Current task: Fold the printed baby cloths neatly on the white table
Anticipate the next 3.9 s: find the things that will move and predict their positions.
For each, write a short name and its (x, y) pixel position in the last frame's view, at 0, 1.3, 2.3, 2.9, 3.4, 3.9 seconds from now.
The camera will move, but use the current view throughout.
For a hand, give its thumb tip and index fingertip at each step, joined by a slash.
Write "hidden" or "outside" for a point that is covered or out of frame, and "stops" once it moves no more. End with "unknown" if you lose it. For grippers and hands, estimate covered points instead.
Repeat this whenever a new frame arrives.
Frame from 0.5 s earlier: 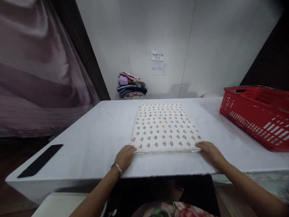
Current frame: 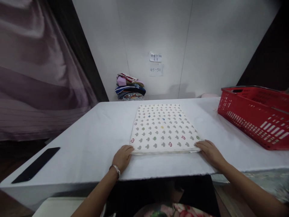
white mushroom-print baby cloth: (163, 127) (156, 131) (159, 133) (160, 137) (156, 136) (156, 135)
left hand: (130, 153)/(135, 150) (179, 163)/(180, 164) (183, 165)/(180, 167) (175, 178)/(173, 182) (171, 171)/(170, 178) (171, 167)/(170, 173)
right hand: (202, 149)/(195, 145) (187, 159)/(182, 155) (189, 136)/(185, 133) (196, 148)/(188, 143) (189, 136)/(185, 134) (191, 130)/(187, 128)

